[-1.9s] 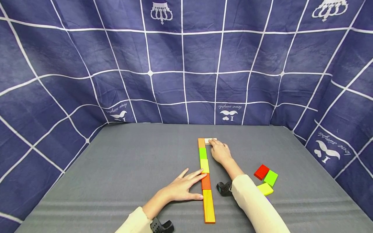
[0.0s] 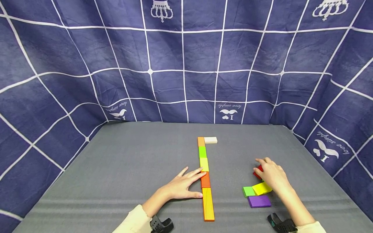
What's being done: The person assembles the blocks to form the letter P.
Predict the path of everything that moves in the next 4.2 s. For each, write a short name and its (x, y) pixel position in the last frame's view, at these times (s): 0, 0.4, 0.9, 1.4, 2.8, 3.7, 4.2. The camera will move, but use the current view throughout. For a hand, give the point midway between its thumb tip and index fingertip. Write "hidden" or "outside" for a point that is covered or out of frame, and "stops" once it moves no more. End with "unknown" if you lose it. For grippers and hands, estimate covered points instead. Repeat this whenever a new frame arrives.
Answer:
red block: (259, 171) (258, 169) (243, 164) (226, 158) (222, 142) stops
right hand: (255, 167) (256, 172) (241, 170) (224, 163) (222, 145) (233, 147) (252, 160)

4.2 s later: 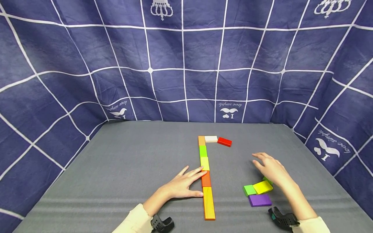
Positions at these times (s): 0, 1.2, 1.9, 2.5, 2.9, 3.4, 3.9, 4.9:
lime green rectangular block: (266, 179) (260, 167) (239, 151) stops
bright yellow block: (263, 187) (263, 187) (263, 187) (263, 187) (263, 187) (263, 187) (261, 183) (251, 169)
right hand: (253, 159) (260, 168) (240, 152) (237, 150) (241, 147) (249, 164) (260, 188) (252, 170)

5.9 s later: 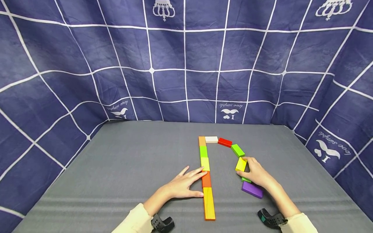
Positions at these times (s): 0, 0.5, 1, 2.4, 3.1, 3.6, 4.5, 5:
small green square block: (246, 179) (246, 179) (246, 179) (214, 168) stops
purple block: (252, 190) (252, 190) (252, 190) (252, 190) (252, 190) (250, 188) (234, 178) (227, 170)
right hand: (240, 167) (238, 165) (244, 169) (213, 170) (217, 168) (247, 184) (235, 181) (228, 173)

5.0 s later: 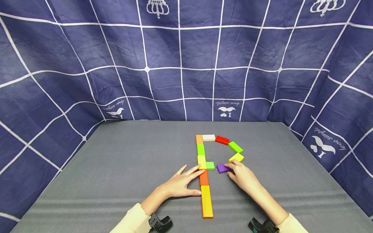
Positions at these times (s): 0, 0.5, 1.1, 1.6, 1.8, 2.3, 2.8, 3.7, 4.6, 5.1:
right hand: (226, 171) (231, 159) (237, 156) (235, 156) (236, 156) (236, 156) (235, 156) (237, 154) (232, 159) (230, 160)

